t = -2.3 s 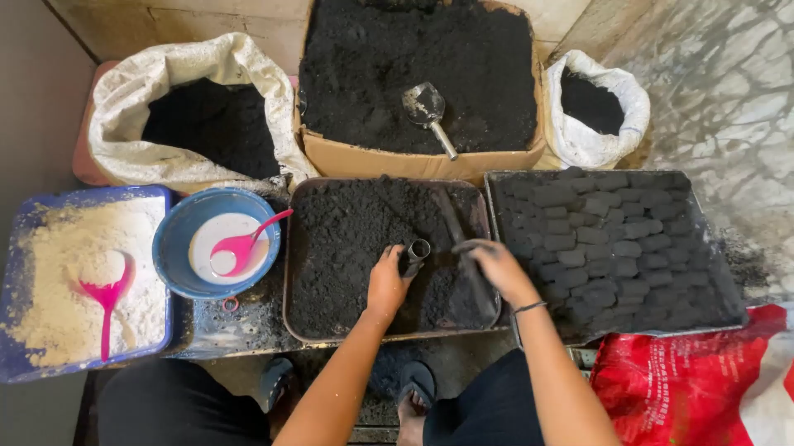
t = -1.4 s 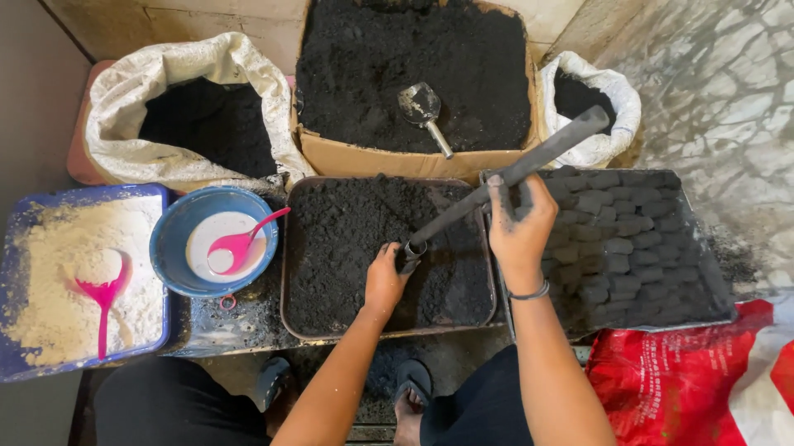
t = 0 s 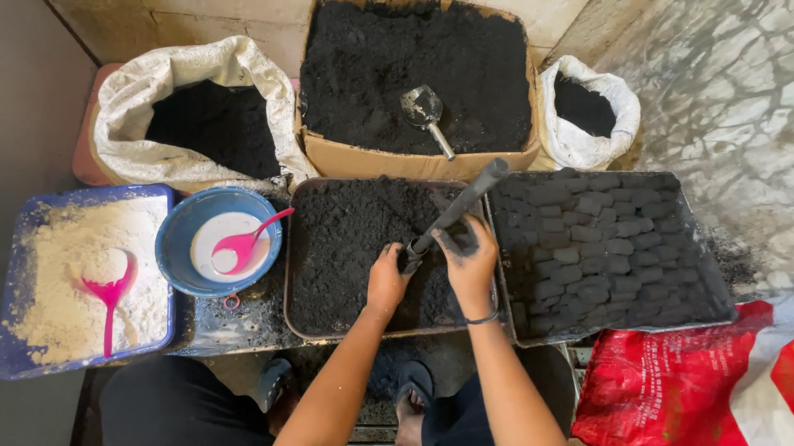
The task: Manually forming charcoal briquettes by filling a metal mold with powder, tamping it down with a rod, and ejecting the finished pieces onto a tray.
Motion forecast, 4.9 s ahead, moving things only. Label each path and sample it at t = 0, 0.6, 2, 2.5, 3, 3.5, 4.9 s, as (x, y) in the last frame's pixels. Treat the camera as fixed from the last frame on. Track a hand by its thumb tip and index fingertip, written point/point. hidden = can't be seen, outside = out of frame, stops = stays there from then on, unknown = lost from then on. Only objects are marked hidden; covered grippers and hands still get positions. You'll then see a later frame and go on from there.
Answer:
long dark tamping rod: (458, 208) (450, 210) (464, 211) (449, 212) (476, 216) (449, 228) (469, 204)
right hand: (435, 228)/(452, 216) (428, 225)/(439, 217) (441, 221)/(449, 210) (427, 223)/(438, 226) (452, 223)/(460, 211) (424, 238)/(433, 231) (447, 216)/(459, 195)

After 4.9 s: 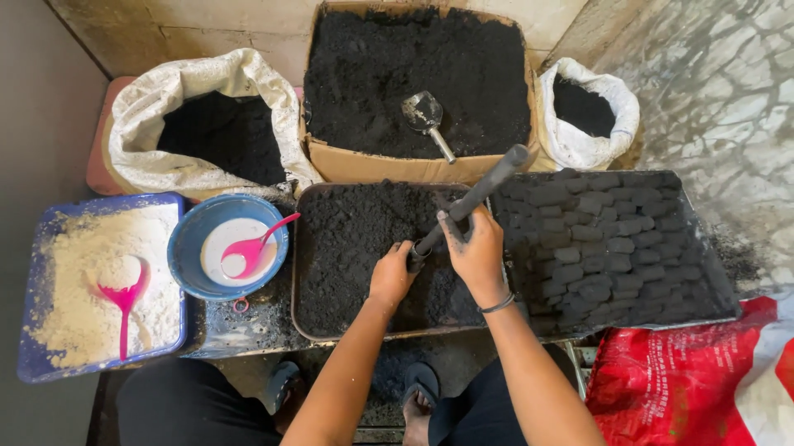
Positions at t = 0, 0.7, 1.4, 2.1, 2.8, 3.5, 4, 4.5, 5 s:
long dark tamping rod: (468, 203) (458, 212) (443, 230) (445, 213) (446, 218) (456, 207) (458, 212) (457, 214) (467, 212)
right hand: (447, 215)/(458, 195) (433, 225)/(443, 210) (418, 240)/(429, 238) (421, 225)/(432, 221) (426, 227)/(438, 224) (435, 216)/(445, 211) (434, 222)/(442, 223) (432, 228)/(441, 226) (441, 218)/(448, 217)

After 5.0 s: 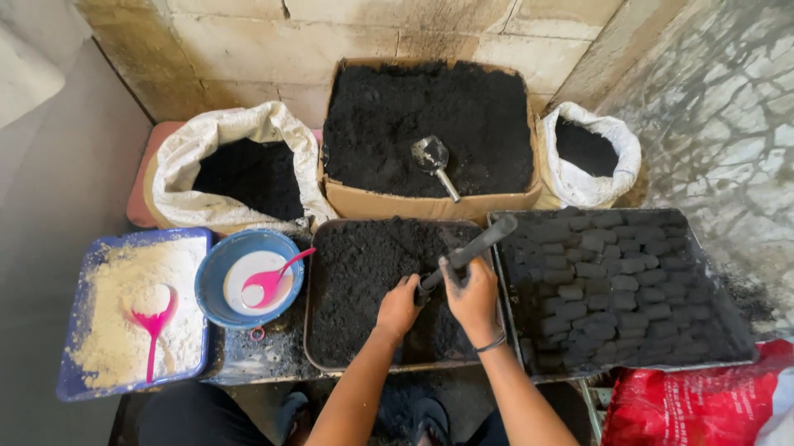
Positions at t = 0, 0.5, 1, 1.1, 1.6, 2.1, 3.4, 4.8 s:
long dark tamping rod: (468, 253) (460, 270) (466, 271) (469, 273) (450, 271) (463, 265) (438, 258) (431, 275)
right hand: (444, 258)/(451, 257) (437, 271)/(445, 273) (441, 275)/(449, 273) (444, 282)/(454, 268) (429, 286)/(438, 276) (442, 274)/(448, 269) (430, 274)/(437, 270) (423, 288)/(429, 285)

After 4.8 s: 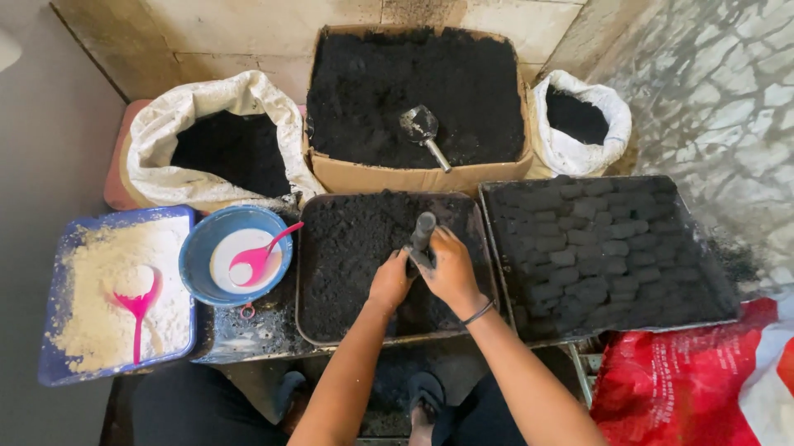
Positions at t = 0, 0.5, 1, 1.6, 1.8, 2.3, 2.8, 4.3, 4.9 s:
long dark tamping rod: (421, 239) (451, 232) (468, 237) (469, 231) (466, 227) (451, 212) (451, 211) (437, 222) (434, 225)
right hand: (413, 253)/(419, 249) (428, 241)/(437, 243) (439, 239)/(448, 236) (439, 240)/(448, 236) (439, 233)/(446, 232) (430, 227)/(436, 223) (429, 225)/(436, 223) (420, 241)/(429, 234) (420, 239)/(426, 235)

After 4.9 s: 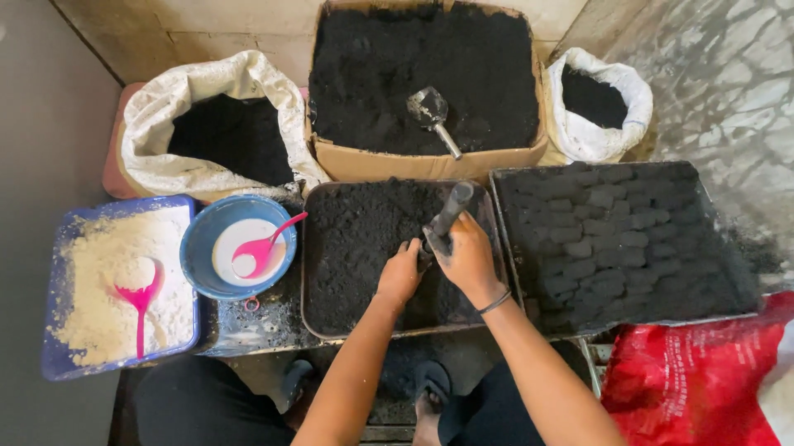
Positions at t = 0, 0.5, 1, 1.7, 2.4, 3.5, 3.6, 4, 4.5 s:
long dark tamping rod: (447, 219) (456, 227) (464, 236) (478, 235) (488, 208) (442, 196) (439, 195) (425, 211) (451, 231)
right hand: (432, 234)/(438, 230) (430, 239)/(443, 244) (435, 240)/(443, 240) (447, 236)/(454, 236) (460, 215)/(469, 210) (424, 214)/(434, 210) (425, 216)/(433, 209) (422, 243)/(427, 217) (431, 240)/(440, 245)

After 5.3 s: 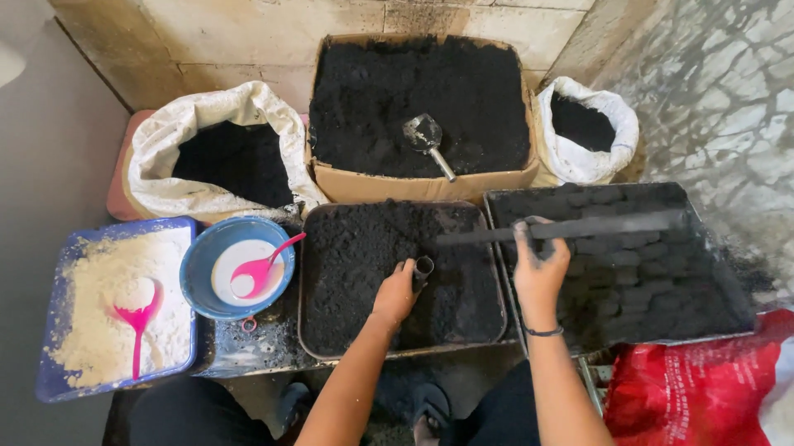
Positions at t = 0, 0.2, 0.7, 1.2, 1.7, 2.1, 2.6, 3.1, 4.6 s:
short metal tube mold: (422, 271) (421, 273) (422, 273) (421, 288) (411, 255) (412, 256) (416, 259) (407, 259) (389, 236)
long dark tamping rod: (552, 230) (514, 245) (453, 280) (449, 286) (449, 286) (449, 286) (449, 286) (456, 286) (445, 341)
left hand: (418, 287)/(410, 263) (417, 289)/(410, 262) (419, 289)/(412, 266) (419, 297)/(417, 269) (412, 248)/(411, 258) (412, 246)/(414, 254) (419, 272)/(410, 243) (424, 267)/(412, 246) (400, 229)/(394, 234)
right hand: (522, 228)/(528, 224) (484, 237)/(495, 231) (462, 287)/(447, 271) (461, 289)/(446, 274) (431, 280)/(436, 260) (419, 279)/(428, 259) (437, 302)/(458, 297) (448, 296)/(457, 297) (447, 344)/(438, 345)

